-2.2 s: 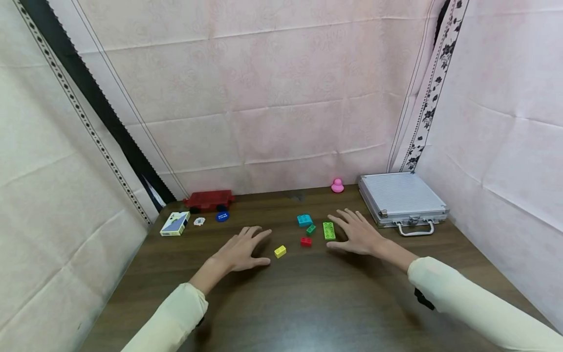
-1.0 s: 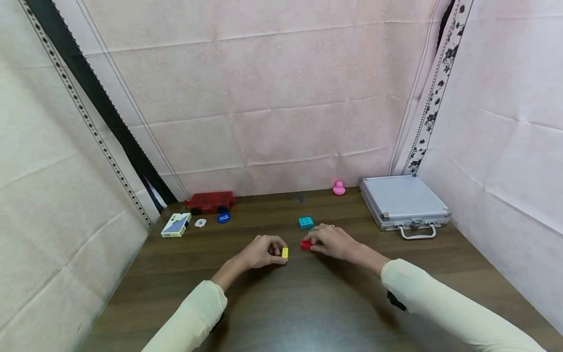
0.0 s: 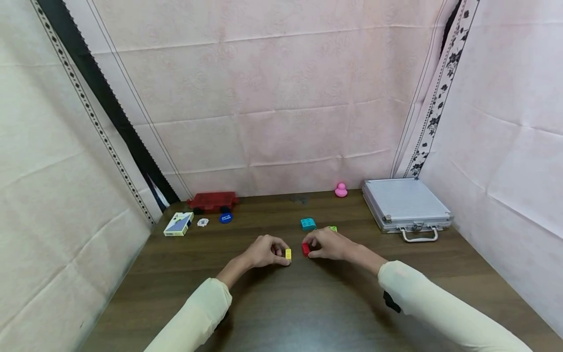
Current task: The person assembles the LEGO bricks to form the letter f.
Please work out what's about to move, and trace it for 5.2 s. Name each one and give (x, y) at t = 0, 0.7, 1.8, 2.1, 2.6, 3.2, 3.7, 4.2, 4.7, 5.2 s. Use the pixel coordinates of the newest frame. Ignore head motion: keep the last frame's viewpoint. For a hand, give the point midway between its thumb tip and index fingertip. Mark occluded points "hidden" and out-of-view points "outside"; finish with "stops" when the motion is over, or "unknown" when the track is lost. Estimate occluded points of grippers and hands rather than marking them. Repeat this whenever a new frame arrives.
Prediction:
red LEGO brick: (305, 249) (290, 248) stops
long lime green LEGO brick: (332, 230) (332, 230) (332, 230) (332, 230) (332, 230) (333, 236) (335, 235) (332, 233) (315, 233) (298, 238)
right hand: (304, 250) (288, 249) (286, 253) (290, 248) (315, 232) (328, 232) (331, 233) (328, 233) (311, 233) (294, 239)

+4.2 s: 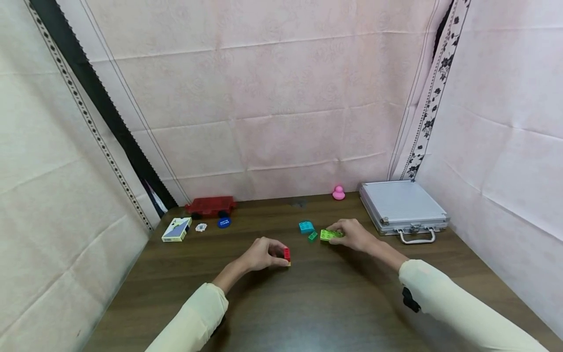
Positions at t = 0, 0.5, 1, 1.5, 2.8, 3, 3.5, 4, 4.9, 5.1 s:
long lime green LEGO brick: (330, 236) (313, 235) (296, 241) (292, 247) stops
right hand: (326, 236) (309, 236) (292, 242) (287, 250) (284, 253) (287, 249) (308, 232) stops

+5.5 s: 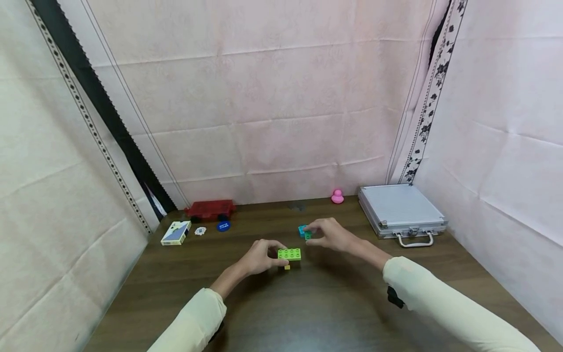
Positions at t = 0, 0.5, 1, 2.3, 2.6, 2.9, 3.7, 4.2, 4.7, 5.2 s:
small dark green LEGO brick: (308, 237) (293, 243) (287, 249) stops
right hand: (303, 237) (288, 245) (282, 252) (280, 252) (280, 252) (280, 253) (281, 254) (291, 238) (305, 230) (304, 229)

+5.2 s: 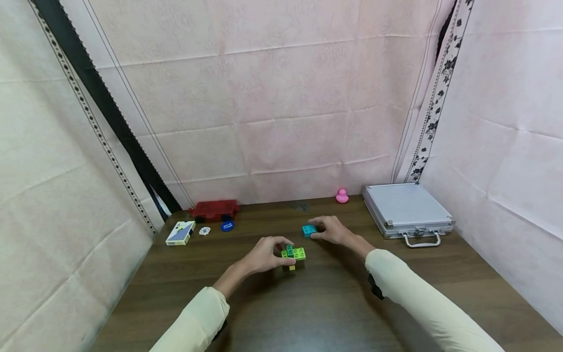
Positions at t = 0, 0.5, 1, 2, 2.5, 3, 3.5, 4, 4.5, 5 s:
red LEGO brick: hidden (291, 265) (291, 265) (291, 266) (291, 265) (292, 265) (292, 265) (292, 265) (294, 263) (300, 257)
turquoise LEGO brick: (310, 231) (310, 231) (312, 227) (296, 242) (294, 247) (294, 247) (294, 246) (295, 246) (296, 244) (301, 237)
left hand: (293, 253) (292, 253) (291, 254) (291, 255) (291, 256) (292, 256) (292, 256) (292, 254) (294, 251) (297, 241)
right hand: (308, 229) (306, 231) (307, 227) (292, 243) (289, 248) (289, 248) (290, 249) (290, 248) (292, 245) (301, 236)

